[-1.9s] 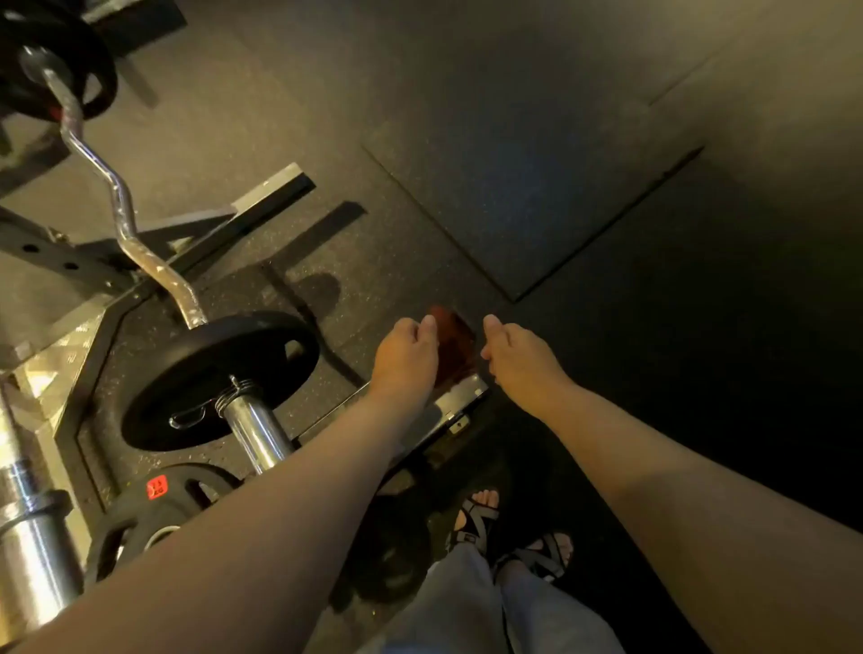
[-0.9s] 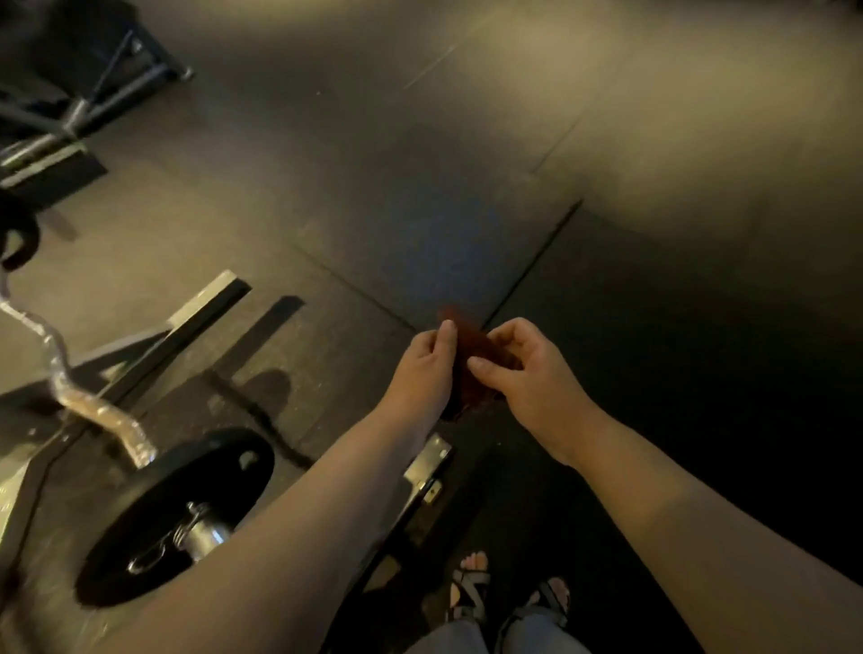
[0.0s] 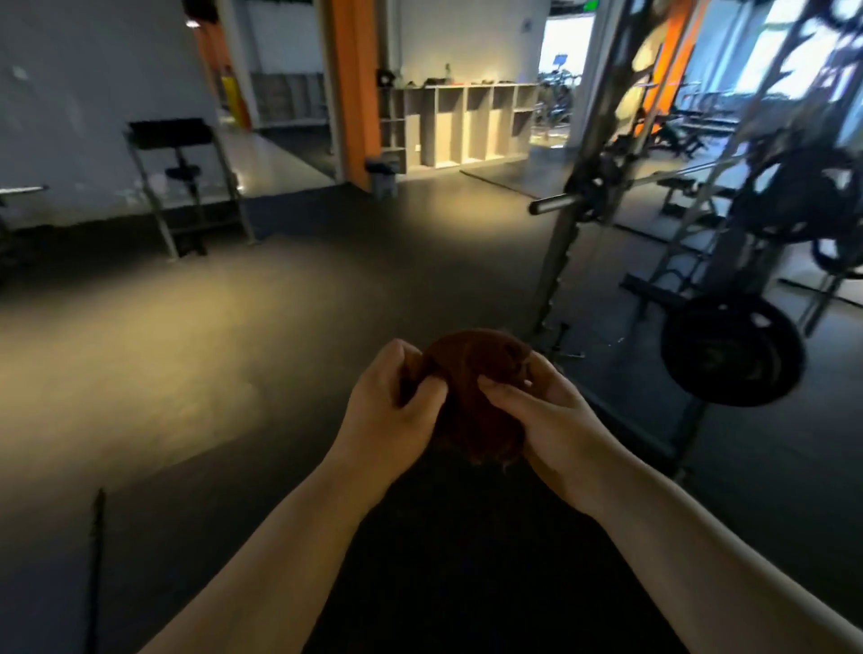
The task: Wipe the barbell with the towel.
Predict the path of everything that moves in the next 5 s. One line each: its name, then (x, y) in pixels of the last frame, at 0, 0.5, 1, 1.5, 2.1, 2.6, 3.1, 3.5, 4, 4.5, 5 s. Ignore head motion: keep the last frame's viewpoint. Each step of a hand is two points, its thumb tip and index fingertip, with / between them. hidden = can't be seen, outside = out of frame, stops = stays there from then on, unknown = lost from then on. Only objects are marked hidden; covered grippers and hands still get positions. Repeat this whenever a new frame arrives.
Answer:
dark red towel: (475, 395) (745, 379) (655, 276) (600, 246) (571, 213) (565, 196) (555, 197) (558, 198) (546, 201) (550, 200) (567, 198)
left hand: (443, 374)/(437, 375) (735, 307)/(734, 333) (659, 233)/(666, 240) (602, 217)/(604, 212) (563, 198)/(570, 196) (543, 195)/(544, 191) (541, 199)/(539, 197) (541, 202)/(539, 199) (540, 203)/(533, 202) (544, 204)/(538, 205) (549, 199)/(543, 201)
right hand: (481, 381)/(479, 353) (774, 311)/(754, 318) (666, 265)/(660, 252) (608, 234)/(605, 234) (571, 220)/(568, 203) (565, 197)/(562, 198) (560, 192)/(558, 191) (564, 193)/(562, 191) (547, 206)/(546, 195) (553, 208)/(549, 199) (573, 192)/(568, 191)

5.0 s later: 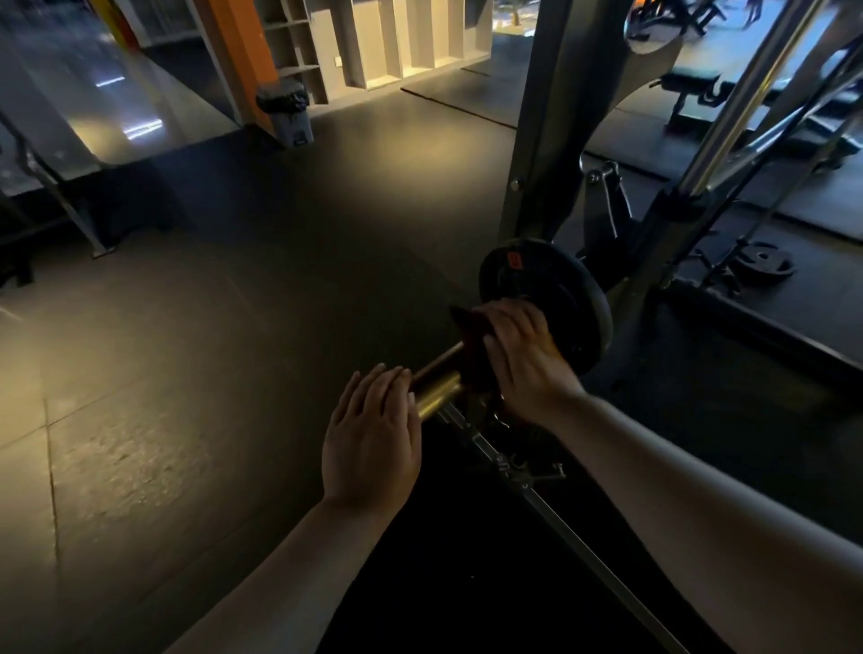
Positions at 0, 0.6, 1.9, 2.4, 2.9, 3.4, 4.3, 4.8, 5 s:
dark red towel: (476, 344) (486, 336) (387, 408) (386, 409) (439, 371) (485, 337) (468, 343) (437, 365) (378, 407)
left hand: (405, 395)/(399, 376) (405, 399)/(399, 375) (367, 427)/(363, 399) (370, 425)/(369, 397) (383, 411)/(379, 393) (398, 396)/(391, 380) (402, 397)/(394, 378) (376, 418)/(371, 395) (366, 433)/(358, 407)
right hand: (490, 334)/(482, 310) (499, 338)/(493, 304) (395, 451)/(388, 397) (393, 443)/(392, 393) (451, 359)/(442, 337) (496, 323)/(487, 308) (480, 339)/(478, 316) (446, 361)/(443, 338) (391, 441)/(379, 392)

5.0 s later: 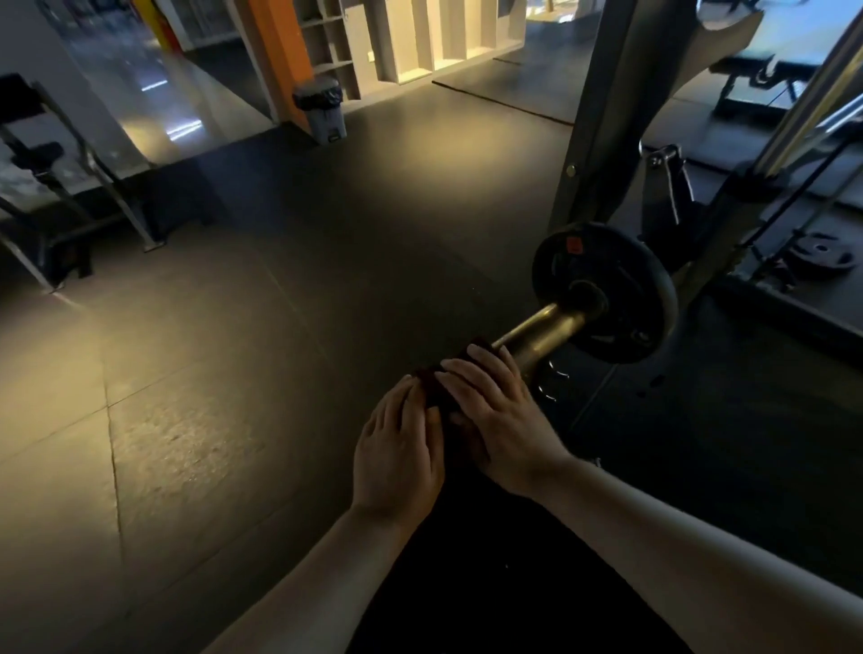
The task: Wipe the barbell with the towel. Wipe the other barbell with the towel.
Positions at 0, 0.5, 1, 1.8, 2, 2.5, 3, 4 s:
dark red towel: (440, 386) (566, 327) (577, 322) (514, 361) (470, 393) outside hidden hidden
left hand: (430, 409)/(419, 386) (444, 402)/(442, 362) (451, 401)/(460, 358) (434, 407)/(449, 370) (425, 421)/(439, 372) outside/(538, 597) unknown
right hand: (453, 418)/(440, 371) (556, 324)/(583, 319) (563, 313)/(602, 312) (509, 360)/(556, 352) (457, 394)/(512, 377) outside/(569, 644) unknown

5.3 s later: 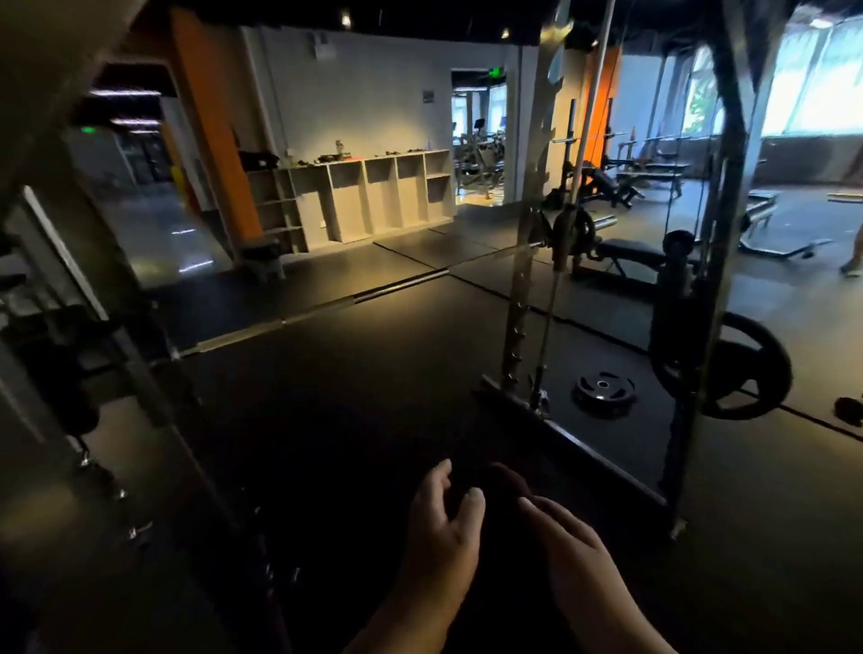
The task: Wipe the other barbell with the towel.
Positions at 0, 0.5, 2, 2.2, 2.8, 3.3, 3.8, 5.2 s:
dark red towel: (499, 519) (492, 394) (368, 284) (384, 281) (368, 287) (373, 282) (363, 295) (361, 297)
left hand: (473, 480)/(458, 451) (457, 378)/(449, 374) (355, 299)/(347, 291) stops
right hand: (513, 513)/(494, 509) (507, 360)/(483, 361) (372, 287)/(368, 277) (363, 297)/(356, 285) (372, 293)/(367, 287) (376, 286)/(372, 282) (362, 299)/(360, 285) (366, 303)/(359, 288)

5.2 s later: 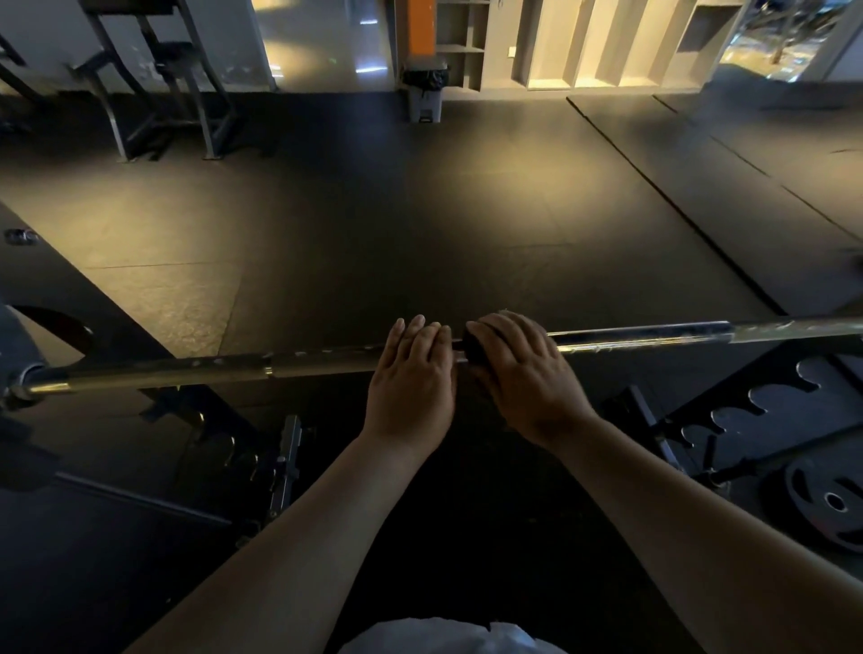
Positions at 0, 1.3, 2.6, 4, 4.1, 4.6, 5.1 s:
dark red towel: (473, 348) (575, 343) (557, 344) (638, 326) (603, 337) (673, 326) (668, 327)
left hand: (451, 357)/(445, 319) (484, 353)/(480, 315) (520, 354)/(501, 328) (560, 339)/(539, 328) (567, 342)/(547, 327) (576, 333)/(552, 328) (593, 332)/(570, 328)
right hand: (479, 373)/(479, 323) (584, 330)/(585, 314) (553, 324)/(551, 322) (634, 335)/(638, 316) (601, 353)/(603, 318) (675, 339)/(674, 319) (670, 330)/(664, 316)

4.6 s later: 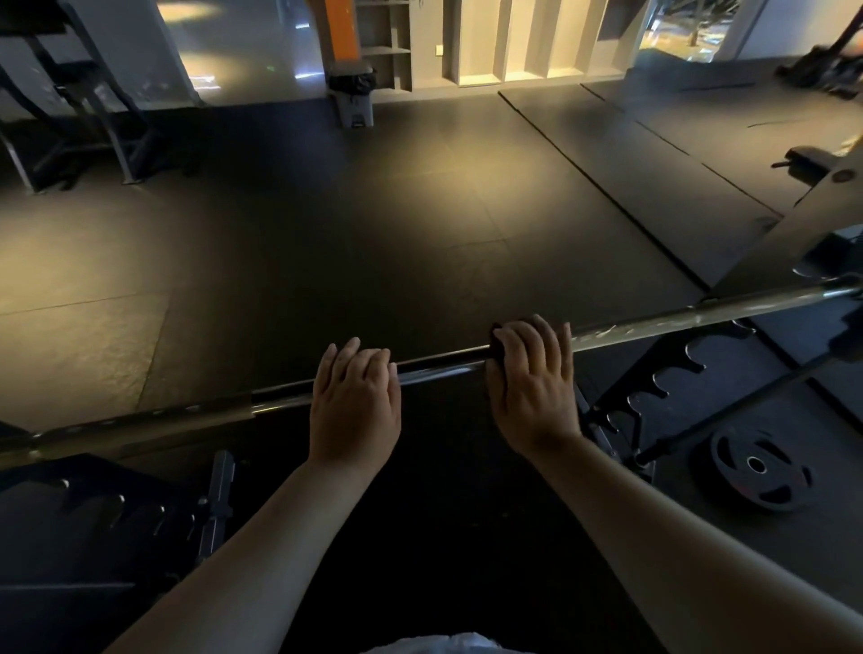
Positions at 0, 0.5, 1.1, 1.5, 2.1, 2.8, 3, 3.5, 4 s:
dark red towel: (496, 345) (489, 347) (469, 354) (458, 355) (428, 363) (377, 378) (349, 380) (343, 382) (330, 391)
left hand: (388, 367)/(380, 360) (409, 363)/(400, 357) (411, 363)/(401, 358) (416, 366)/(402, 349) (398, 390)/(385, 353) (338, 412)/(335, 365) (309, 416)/(310, 369) (274, 423)/(274, 379) (263, 429)/(262, 385)
right hand: (494, 360)/(501, 337) (485, 352)/(491, 335) (468, 385)/(471, 338) (458, 388)/(462, 339) (438, 384)/(429, 342) (378, 400)/(374, 351) (358, 407)/(353, 357) (360, 416)/(347, 356) (334, 395)/(346, 346)

